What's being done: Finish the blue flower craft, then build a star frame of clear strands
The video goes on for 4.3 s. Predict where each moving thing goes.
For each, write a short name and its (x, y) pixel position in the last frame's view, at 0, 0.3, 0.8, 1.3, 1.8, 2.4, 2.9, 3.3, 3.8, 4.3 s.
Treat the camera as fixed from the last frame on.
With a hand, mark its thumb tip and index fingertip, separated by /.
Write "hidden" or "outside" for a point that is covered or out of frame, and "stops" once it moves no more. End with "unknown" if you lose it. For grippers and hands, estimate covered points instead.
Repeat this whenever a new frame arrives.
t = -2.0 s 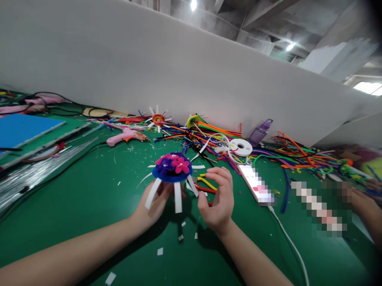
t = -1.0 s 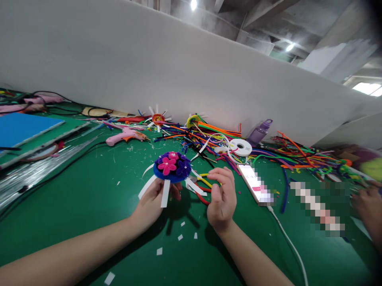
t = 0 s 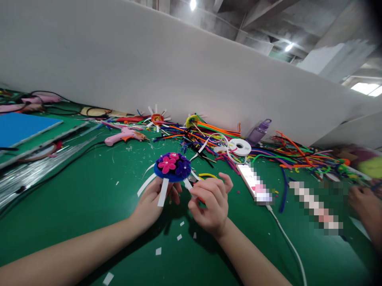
blue flower craft with white ribbon strips: (173, 168) (171, 168) (173, 168) (172, 167) (175, 169) (179, 173) (178, 172) (177, 171) (175, 170) (174, 168)
left hand: (175, 181)/(177, 191) (174, 179)/(176, 191) (175, 178)/(179, 188) (175, 177)/(178, 185) (176, 181)/(178, 187) (179, 189)/(181, 192) (179, 189)/(180, 192) (177, 185)/(179, 190) (179, 183)/(179, 188) (177, 181)/(180, 189)
right hand: (197, 195)/(192, 194) (194, 197)/(185, 192) (188, 191)/(187, 189) (188, 188)/(188, 183) (186, 190)/(188, 183) (188, 188)/(194, 189) (191, 188)/(193, 189) (191, 188)/(191, 187) (190, 189)/(188, 183) (189, 191)/(188, 181)

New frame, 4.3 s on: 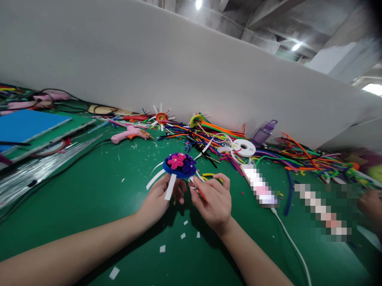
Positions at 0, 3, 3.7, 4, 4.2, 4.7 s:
blue flower craft with white ribbon strips: (179, 167) (151, 147) (136, 130) (144, 134) (153, 141) (169, 160)
left hand: (182, 179)/(185, 187) (159, 156)/(156, 162) (141, 142)/(145, 146) (148, 144)/(149, 145) (150, 152)/(150, 152) (155, 162)/(158, 165)
right hand: (194, 190)/(193, 180) (203, 186)/(206, 179) (208, 192)/(206, 180) stops

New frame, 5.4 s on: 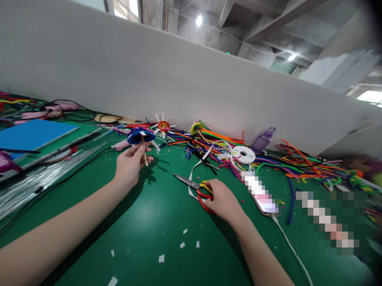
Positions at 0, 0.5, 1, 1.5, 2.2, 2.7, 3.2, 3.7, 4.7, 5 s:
blue flower craft with white ribbon strips: (141, 138) (166, 135) (181, 141) (182, 137) (184, 133) (186, 131) (185, 130) (186, 131) (182, 131) (182, 131)
left hand: (147, 146)/(147, 144) (169, 141)/(167, 144) (186, 144)/(186, 144) (187, 142)/(188, 142) (190, 132)/(189, 135) (188, 124)/(190, 129) (190, 123)/(188, 123) (189, 118)/(185, 112) (185, 183)/(189, 182) (183, 185)/(188, 184)
right hand: (209, 199)/(205, 189) (210, 198)/(205, 188) (209, 197)/(204, 187) (209, 197)/(204, 186) (209, 197)/(204, 186) (210, 196)/(204, 185) (210, 196)/(204, 184) (211, 197)/(204, 184) (209, 191)/(204, 181) (217, 175)/(214, 173)

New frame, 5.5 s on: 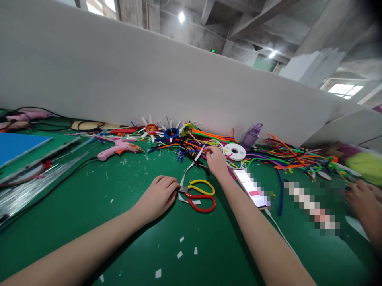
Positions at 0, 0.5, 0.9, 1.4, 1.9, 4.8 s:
bunch of orange pipe cleaners: (213, 137) (211, 136) (212, 138) (213, 142) (212, 141) (212, 145)
right hand: (209, 153)/(204, 150) (208, 136)/(204, 130) (206, 140)/(204, 135) (206, 145)/(206, 140) (206, 138)/(205, 141) (210, 176)/(205, 177)

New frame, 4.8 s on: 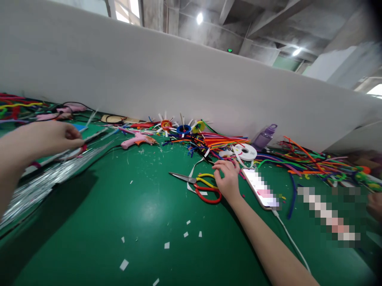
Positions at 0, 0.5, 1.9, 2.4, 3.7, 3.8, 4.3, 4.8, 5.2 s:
thin clear strands: hidden (152, 118) (159, 116) (161, 136) (162, 148) (162, 148) (160, 148) (156, 146) (152, 143)
right hand: (218, 169)/(213, 170) (218, 169)/(213, 171) (224, 154)/(221, 154) (227, 169)/(225, 169) (227, 170)/(226, 171) stops

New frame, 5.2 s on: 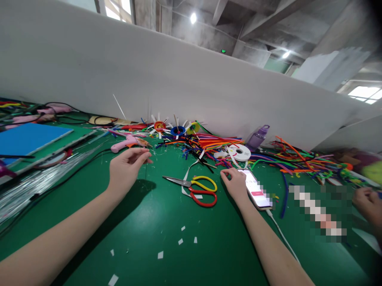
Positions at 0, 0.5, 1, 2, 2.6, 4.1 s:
thin clear strands: (143, 147) (146, 149) (152, 157) (175, 173) (179, 169) (148, 158)
left hand: (150, 154)/(148, 152) (152, 155)/(149, 153) (155, 161)/(156, 159) (159, 173)/(167, 173) (156, 171)/(163, 171) (150, 155)/(148, 154)
right hand: (223, 172)/(222, 174) (222, 174)/(221, 175) (223, 174)/(223, 176) (208, 185)/(207, 184) (222, 175)/(220, 173) (229, 173)/(229, 173)

